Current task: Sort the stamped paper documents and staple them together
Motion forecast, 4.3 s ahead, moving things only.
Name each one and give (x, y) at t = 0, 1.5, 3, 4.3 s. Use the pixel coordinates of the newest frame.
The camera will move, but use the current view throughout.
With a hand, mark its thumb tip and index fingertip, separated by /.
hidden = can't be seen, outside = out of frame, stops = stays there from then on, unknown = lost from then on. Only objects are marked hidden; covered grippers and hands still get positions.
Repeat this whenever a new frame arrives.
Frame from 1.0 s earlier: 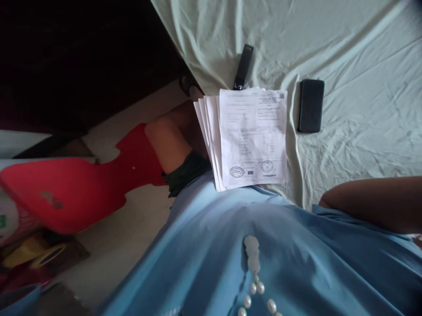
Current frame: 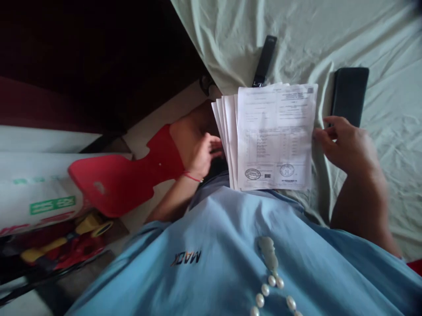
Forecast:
stack of stamped paper documents: (268, 139) (268, 131) (267, 130) (273, 128)
right hand: (315, 132)/(319, 120) (306, 120)/(305, 115) (304, 120)/(305, 117) (312, 118)/(311, 116)

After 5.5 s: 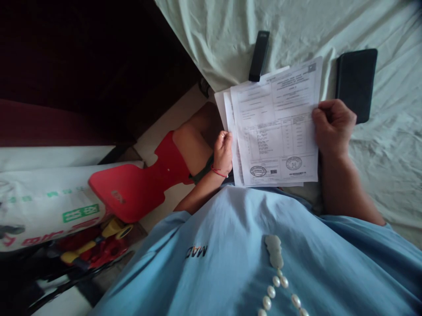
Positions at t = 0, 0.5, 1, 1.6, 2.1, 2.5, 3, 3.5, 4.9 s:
stack of stamped paper documents: (274, 127) (275, 126) (273, 129) (270, 129) (269, 130) (266, 130) (264, 131) (269, 130) (273, 131)
left hand: (231, 129)/(230, 141) (227, 131)/(229, 140) (232, 134)/(230, 137) (230, 134)/(224, 125) (233, 134)/(239, 138) (245, 137)/(244, 133) (237, 131)/(239, 132) (229, 123)/(232, 128) (233, 122)/(224, 127)
right hand: (315, 113)/(313, 112) (317, 114)/(317, 107) (315, 117)/(313, 108) (313, 116)/(320, 99) (311, 116)/(305, 112) (302, 118)/(307, 103) (298, 120)/(302, 101) (309, 115)/(301, 109) (313, 113)/(308, 110)

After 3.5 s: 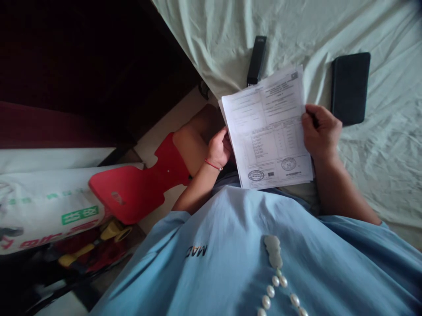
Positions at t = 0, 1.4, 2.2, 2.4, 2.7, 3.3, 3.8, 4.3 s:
stack of stamped paper documents: (268, 131) (271, 132) (274, 129) (272, 129) (269, 132) (270, 132) (271, 135) (268, 17)
left hand: (228, 124)/(231, 129) (232, 123)/(223, 128) (231, 123)/(232, 124) (231, 121)/(231, 125) (234, 121)/(231, 128) (235, 121)/(227, 124) (252, 146)/(252, 143) unknown
right hand: (306, 116)/(298, 110) (310, 114)/(305, 112) (313, 107)/(306, 102) (311, 107)/(305, 103) (305, 112)/(300, 107) (307, 112)/(304, 106) (282, 129)/(285, 130) (327, 84)/(318, 65)

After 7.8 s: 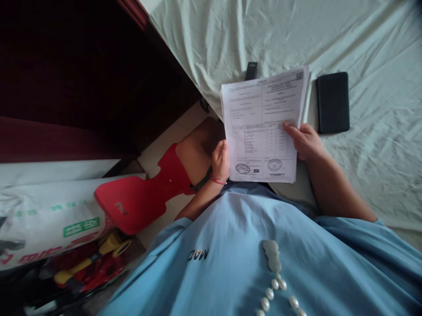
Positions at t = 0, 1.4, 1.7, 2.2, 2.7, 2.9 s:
stack of stamped paper documents: (262, 129) (259, 135) (257, 137) stops
left hand: (225, 140)/(231, 144) (226, 139)/(231, 145) (221, 134)/(226, 137) stops

